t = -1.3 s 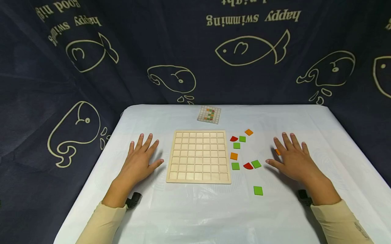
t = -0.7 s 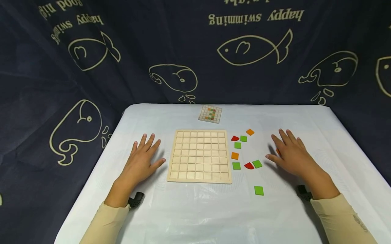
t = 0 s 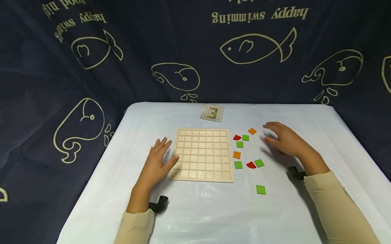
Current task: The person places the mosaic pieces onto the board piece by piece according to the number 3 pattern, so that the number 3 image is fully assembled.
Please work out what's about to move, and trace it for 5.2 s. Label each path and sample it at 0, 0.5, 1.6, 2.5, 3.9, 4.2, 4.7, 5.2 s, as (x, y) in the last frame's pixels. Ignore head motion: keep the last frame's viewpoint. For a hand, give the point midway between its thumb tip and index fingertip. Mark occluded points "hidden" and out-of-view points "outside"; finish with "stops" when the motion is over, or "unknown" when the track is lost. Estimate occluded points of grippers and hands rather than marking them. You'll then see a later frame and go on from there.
orange square mosaic tile: (252, 131) (252, 131) (252, 131) (252, 131) (253, 132) (253, 132) (250, 128) (238, 125)
left hand: (175, 150) (179, 154) (184, 163) (183, 167) (183, 167) unknown
right hand: (265, 134) (257, 130) (253, 131) (253, 132) (254, 132) (254, 132) (252, 128) (239, 124)

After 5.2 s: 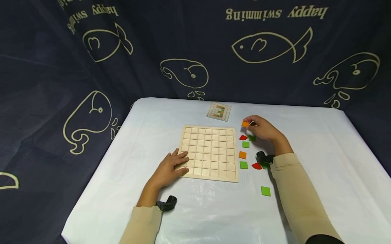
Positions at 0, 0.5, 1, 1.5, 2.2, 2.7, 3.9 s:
orange square mosaic tile: (246, 125) (232, 123) (221, 124) (213, 126) (205, 129) (202, 132) (201, 136)
right hand: (247, 124) (232, 122) (221, 124) (214, 126) (205, 128) (202, 133) (201, 136)

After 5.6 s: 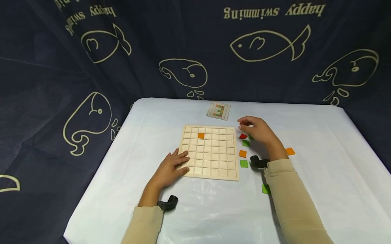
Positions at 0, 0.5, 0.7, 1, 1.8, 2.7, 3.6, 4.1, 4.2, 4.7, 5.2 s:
green square mosaic tile: (251, 138) (251, 138) (251, 136) (252, 136) (252, 137) (252, 137) (252, 136) (251, 136) (252, 136) (252, 135) (246, 130)
right hand: (240, 124) (252, 132) (252, 134) (252, 136) (252, 139) (252, 138) (251, 137) (251, 138) (251, 137) (251, 136) (246, 131)

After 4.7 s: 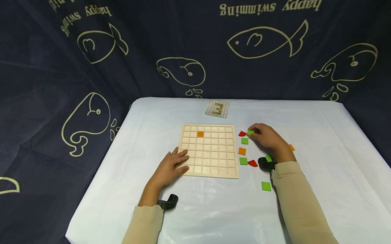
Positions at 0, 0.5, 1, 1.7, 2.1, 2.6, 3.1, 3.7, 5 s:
green square mosaic tile: (250, 132) (245, 128) (232, 126) (215, 128) (210, 130) (207, 133) stops
right hand: (250, 133) (245, 129) (231, 127) (214, 129) (209, 130) (206, 133) (206, 133) (207, 133) (235, 127)

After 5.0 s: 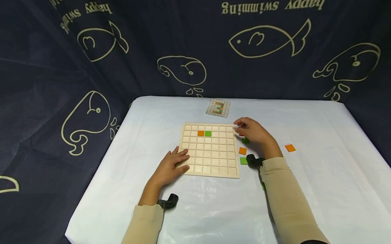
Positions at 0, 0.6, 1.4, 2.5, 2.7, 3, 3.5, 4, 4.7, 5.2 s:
red quarter-circle mosaic tile: (243, 133) (243, 133) (243, 132) (243, 131) (243, 131) (244, 131) (244, 131) (245, 131) (243, 129) (236, 127)
right hand: (236, 127) (244, 132) (244, 132) (243, 133) (244, 132) (244, 132) (244, 131) (244, 131) (244, 129) (235, 128)

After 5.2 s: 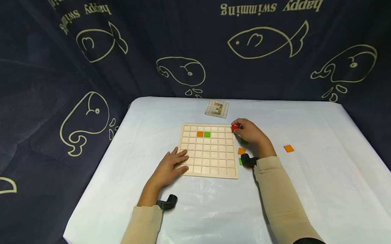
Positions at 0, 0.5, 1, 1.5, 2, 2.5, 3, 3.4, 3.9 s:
red quarter-circle mosaic tile: (235, 127) (221, 129) (214, 132) stops
right hand: (234, 128) (220, 129) (213, 133) (213, 134) (213, 134) (216, 131) (230, 131) (242, 136) (247, 140)

